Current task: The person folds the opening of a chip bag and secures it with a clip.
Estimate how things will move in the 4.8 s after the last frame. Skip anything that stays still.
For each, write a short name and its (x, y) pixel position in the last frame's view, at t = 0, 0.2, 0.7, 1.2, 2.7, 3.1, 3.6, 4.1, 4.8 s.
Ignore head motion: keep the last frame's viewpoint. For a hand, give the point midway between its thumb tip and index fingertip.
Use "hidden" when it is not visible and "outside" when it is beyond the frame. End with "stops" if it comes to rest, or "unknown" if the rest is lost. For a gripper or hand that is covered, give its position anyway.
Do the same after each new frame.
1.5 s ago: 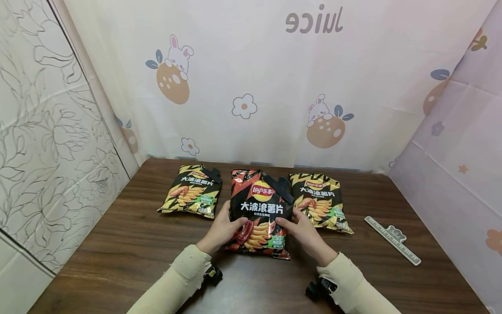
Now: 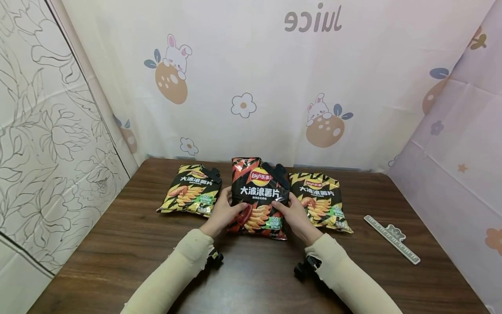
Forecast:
left hand: (248, 194) (246, 193) (246, 192) (245, 190) (246, 190) (245, 190) (246, 190) (246, 188) (267, 182)
right hand: (283, 197) (283, 194) (285, 189) (286, 186) (285, 187) (286, 188) (286, 188) (294, 181) (321, 179)

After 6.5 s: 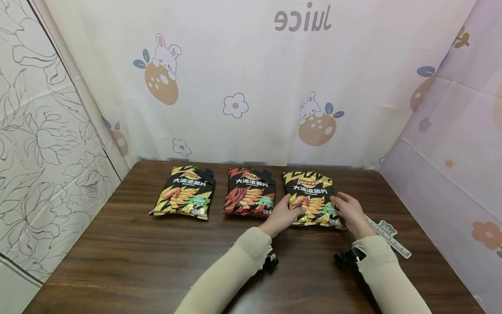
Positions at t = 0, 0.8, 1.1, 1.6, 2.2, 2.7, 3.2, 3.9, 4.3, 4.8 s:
yellow and black chip bag: (311, 200) (311, 199) (312, 200) (313, 200) (315, 201) (314, 201) (312, 202) (305, 205) (299, 207) (286, 211)
left hand: (305, 200) (304, 198) (304, 197) (306, 199) (307, 201) (304, 203) (300, 204) (292, 205) (286, 204) (272, 202)

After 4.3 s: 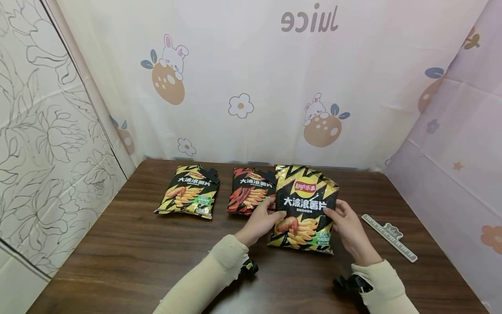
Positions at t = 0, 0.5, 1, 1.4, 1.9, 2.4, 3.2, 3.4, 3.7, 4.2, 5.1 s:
yellow and black chip bag: (304, 208) (290, 211) (273, 211) (266, 210) (262, 210) stops
left hand: (290, 205) (276, 203) (260, 200) (255, 199) unknown
right hand: (334, 204) (322, 205) (304, 205) (298, 203) (292, 203) (294, 199) (303, 182) (302, 186) (301, 189) stops

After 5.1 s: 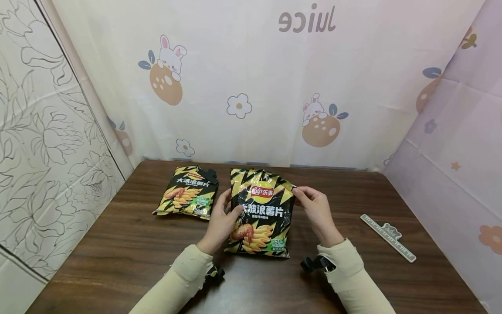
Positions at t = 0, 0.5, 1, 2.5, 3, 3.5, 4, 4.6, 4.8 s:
left hand: (244, 196) (237, 180) (251, 162) (281, 175) stops

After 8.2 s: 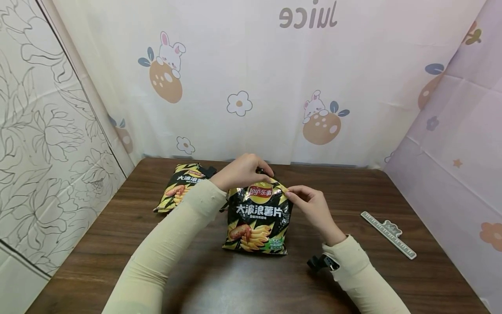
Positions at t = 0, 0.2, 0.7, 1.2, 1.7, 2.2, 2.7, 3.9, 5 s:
right hand: (294, 193) (293, 193) (293, 193) (294, 192) (294, 194) (297, 194) (310, 193) (385, 204) (395, 229)

